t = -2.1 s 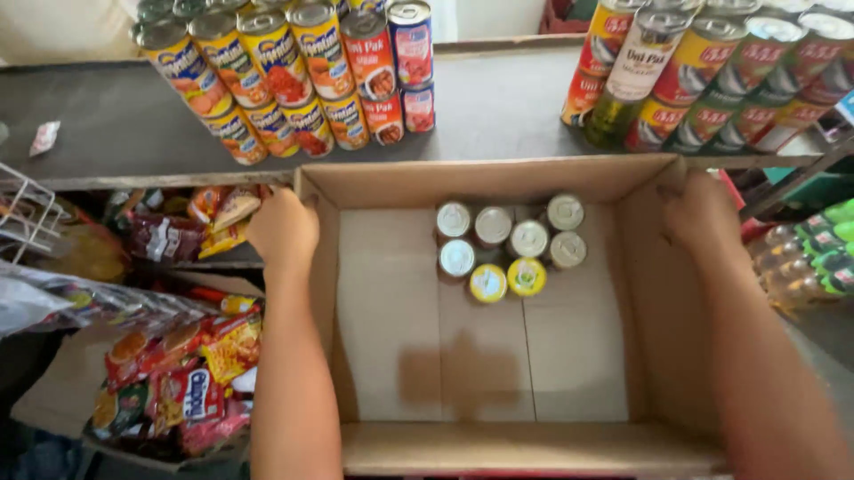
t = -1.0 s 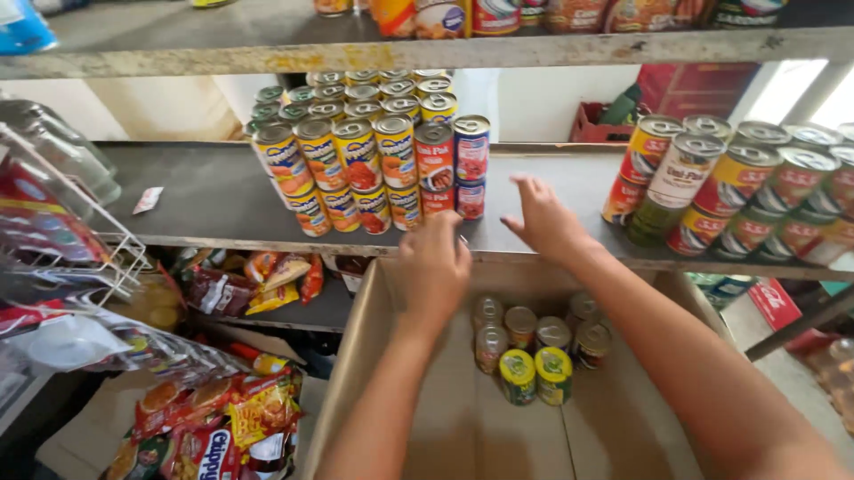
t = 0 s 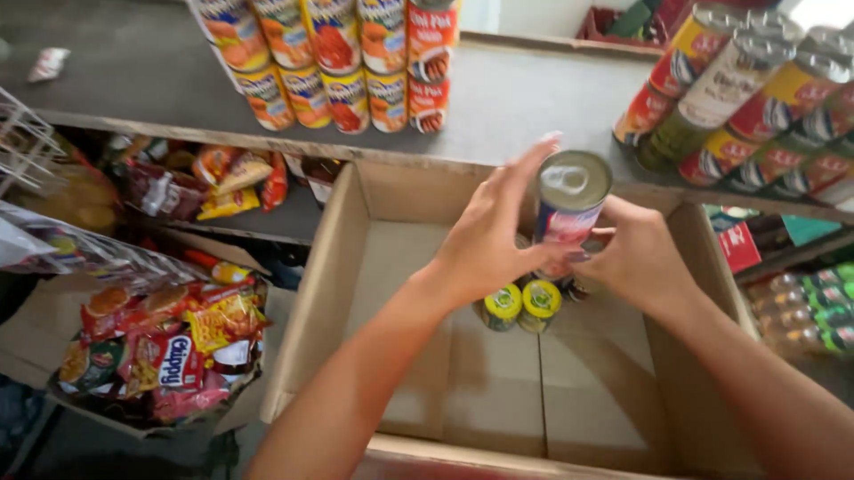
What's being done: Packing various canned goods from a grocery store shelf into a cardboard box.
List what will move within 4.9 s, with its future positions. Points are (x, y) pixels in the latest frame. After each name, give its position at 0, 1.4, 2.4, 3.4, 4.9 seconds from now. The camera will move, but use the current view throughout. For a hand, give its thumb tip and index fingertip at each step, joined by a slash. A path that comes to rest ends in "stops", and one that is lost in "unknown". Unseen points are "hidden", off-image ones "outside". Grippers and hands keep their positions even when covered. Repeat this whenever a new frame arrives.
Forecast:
blue and pink can: (570, 200) (472, 227) (596, 285) (575, 319) (590, 318)
blue and pink can: (558, 260) (554, 235) (544, 234) stops
red Uni-Pak squid can: (432, 40) (432, 40) (432, 40) (432, 40) (491, 46)
red Uni-Pak squid can: (428, 107) (428, 107) (428, 107) (428, 107) (484, 116)
left hand: (566, 247)/(544, 140) (476, 255)/(469, 200) (507, 346)/(508, 283) (495, 299)/(523, 266) (461, 197)/(434, 146)
right hand: (556, 245)/(560, 207) (557, 254)/(565, 214) (587, 311)/(589, 252) (596, 348)/(555, 290) (467, 105)/(483, 90)

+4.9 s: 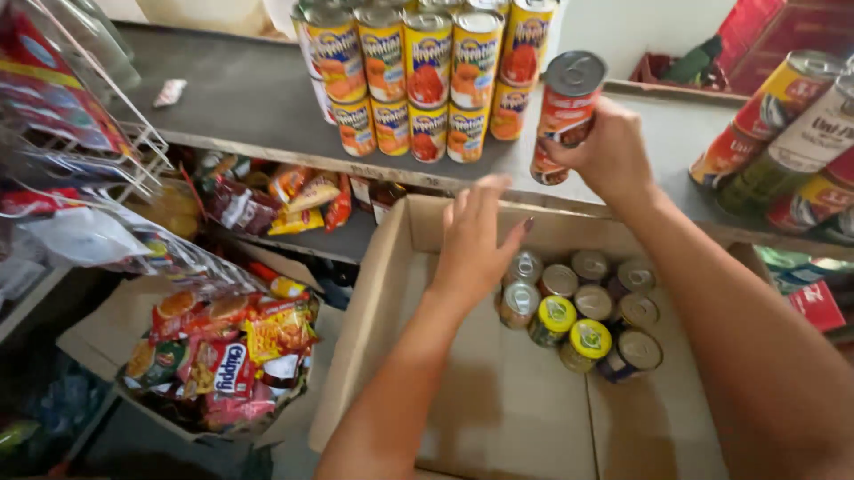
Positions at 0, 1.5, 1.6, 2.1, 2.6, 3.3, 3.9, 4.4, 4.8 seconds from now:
red Uni-Pak squid can: (570, 96) (502, 283) (503, 280) (507, 279) (507, 278) (521, 281) stops
red Uni-Pak squid can: (554, 157) (658, 284) (684, 276) (710, 286) (666, 298) hidden hidden hidden (673, 301)
yellow Argentina can with orange picture: (475, 59) (475, 59) (475, 59) (475, 59) (475, 59) (475, 59) (481, 68) (569, 150) (574, 256)
yellow Argentina can with orange picture: (467, 133) (467, 133) (467, 133) (467, 133) (467, 133) (467, 133) (473, 147) (535, 238) (587, 328)
left hand: (526, 231)/(505, 181) (496, 300)/(488, 273) (493, 295)/(486, 272) (497, 297)/(492, 256) (501, 282)/(482, 253) (515, 264)/(513, 237) (480, 221)/(480, 194) (529, 212)/(493, 148) (567, 264)/(552, 217)
right hand: (539, 147)/(554, 134) (648, 301)/(673, 249) (665, 293)/(693, 248) (686, 295)/(740, 266) (671, 286)/(667, 299) (641, 274)/(670, 274) (459, 123)/(488, 100) (542, 207)/(554, 175) (587, 333)/(599, 295)

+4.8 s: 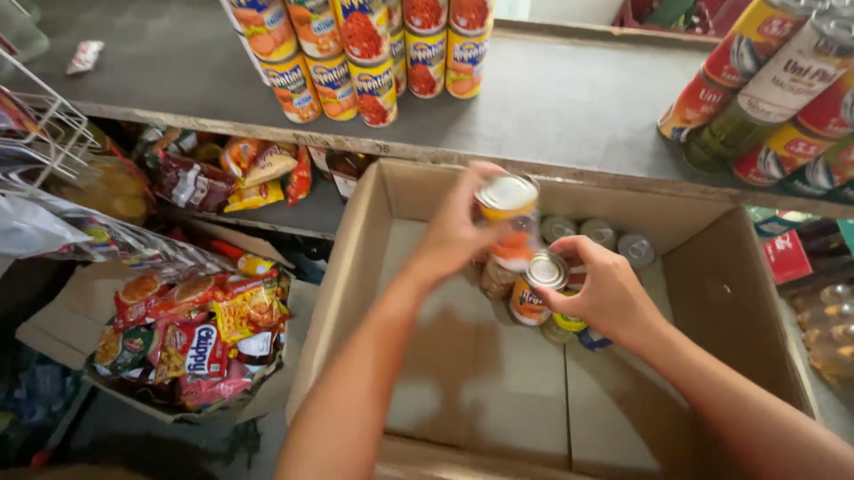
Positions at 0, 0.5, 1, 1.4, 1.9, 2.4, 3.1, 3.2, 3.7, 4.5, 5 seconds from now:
yellow Argentina can with orange picture: (508, 217) (411, 214) (383, 206) (387, 201) hidden hidden (496, 426) (498, 425) outside (513, 456) (513, 456)
yellow Argentina can with orange picture: (539, 287) (531, 288) (530, 286) (530, 298) (546, 379) (541, 390) (551, 442) (556, 447) outside (561, 459) (561, 459)
left hand: (514, 224)/(499, 175) (417, 235)/(399, 197) (410, 219)/(410, 190) (406, 226)/(397, 192) (407, 232)/(400, 206) (416, 254)/(413, 235) (492, 449)/(482, 429) (486, 447)/(482, 432) outside/(491, 467) (510, 336)/(493, 332) (447, 132)/(448, 121)
right hand: (538, 292)/(550, 253) (537, 298)/(547, 254) (532, 302)/(536, 252) (527, 320)/(535, 270) (558, 407)/(550, 357) (562, 415)/(528, 354) (575, 473)/(579, 449) (576, 475)/(574, 456) outside (558, 430)/(527, 413) (524, 288)/(518, 276)

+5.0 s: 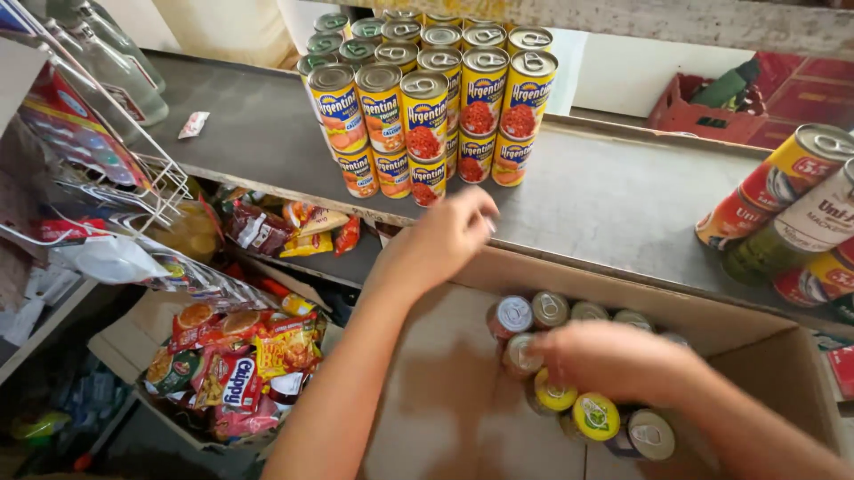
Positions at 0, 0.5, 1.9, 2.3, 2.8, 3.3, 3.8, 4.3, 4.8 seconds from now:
open cardboard box: (560, 393) (560, 393) (560, 393) (560, 393) (560, 393) (560, 393) (560, 393) (560, 393) (563, 446)
yellow Argentina can with red picture: (527, 96) (528, 106) outside outside outside outside outside outside outside
yellow Argentina can with red picture: (482, 92) (490, 96) outside outside outside outside outside outside outside
left hand: (487, 227)/(489, 216) (492, 119)/(489, 66) outside/(549, 473) outside outside outside/(567, 479) outside outside outside
right hand: (554, 380)/(550, 365) (526, 135)/(544, 74) outside outside outside outside outside outside outside

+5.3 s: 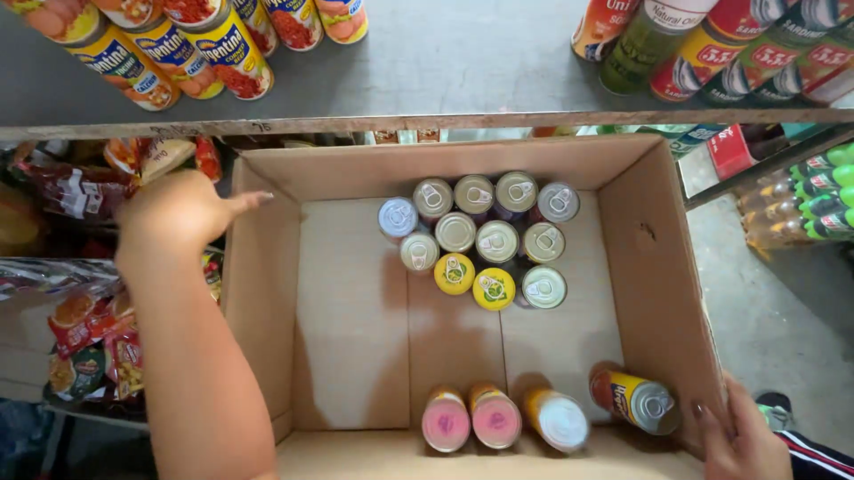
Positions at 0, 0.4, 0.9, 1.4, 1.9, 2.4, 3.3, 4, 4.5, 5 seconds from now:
open cardboard box: (460, 307) (454, 287) stops
yellow Argentina can with orange picture: (446, 420) (446, 420) (446, 420) (446, 420) (446, 420) (446, 420) (449, 419) (599, 345) hidden hidden
yellow Argentina can with orange picture: (494, 417) (494, 417) (494, 417) (494, 417) (503, 424) (582, 392) (608, 408) stops
yellow Argentina can with red picture: (556, 417) (556, 417) (556, 417) (556, 417) (556, 398) (636, 329) (622, 338) (642, 342) hidden hidden
left hand: (266, 200)/(209, 206) (237, 197)/(199, 176) (250, 189)/(223, 183) (428, 276)/(421, 250) (499, 419)/(515, 399) (547, 402)/(574, 371) (445, 431)/(471, 425) (586, 366)/(588, 320) (455, 160)/(457, 127) (193, 71)/(162, 32)
right hand: (705, 413)/(719, 372) (709, 393)/(717, 358) (706, 391)/(718, 352) (602, 390)/(588, 342) (568, 436)/(544, 380) (631, 353)/(639, 319) (656, 348)/(657, 328) (659, 344)/(657, 326) (513, 175)/(498, 144) (190, 16)/outside

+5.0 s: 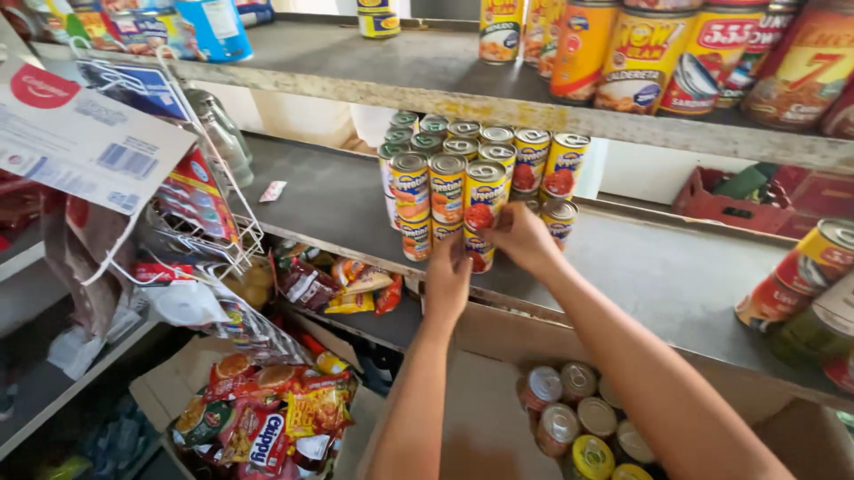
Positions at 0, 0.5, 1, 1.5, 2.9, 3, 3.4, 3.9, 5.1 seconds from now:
blue and pink can: outside outside outside hidden hidden hidden outside (621, 429) (558, 477)
yellow Argentina can with red picture: (484, 195) (515, 196) (732, 377) outside outside outside outside stops
yellow Argentina can with red picture: (479, 249) (490, 246) (748, 455) outside hidden hidden hidden hidden outside
left hand: (467, 256)/(461, 234) (498, 254)/(475, 212) (726, 429)/(698, 344) outside/(755, 472) outside outside outside (609, 434)/(617, 407) (541, 296)/(521, 284)
right hand: (482, 232)/(500, 208) (491, 235)/(516, 218) (707, 448)/(721, 389) outside outside outside outside outside (636, 416)/(618, 368)

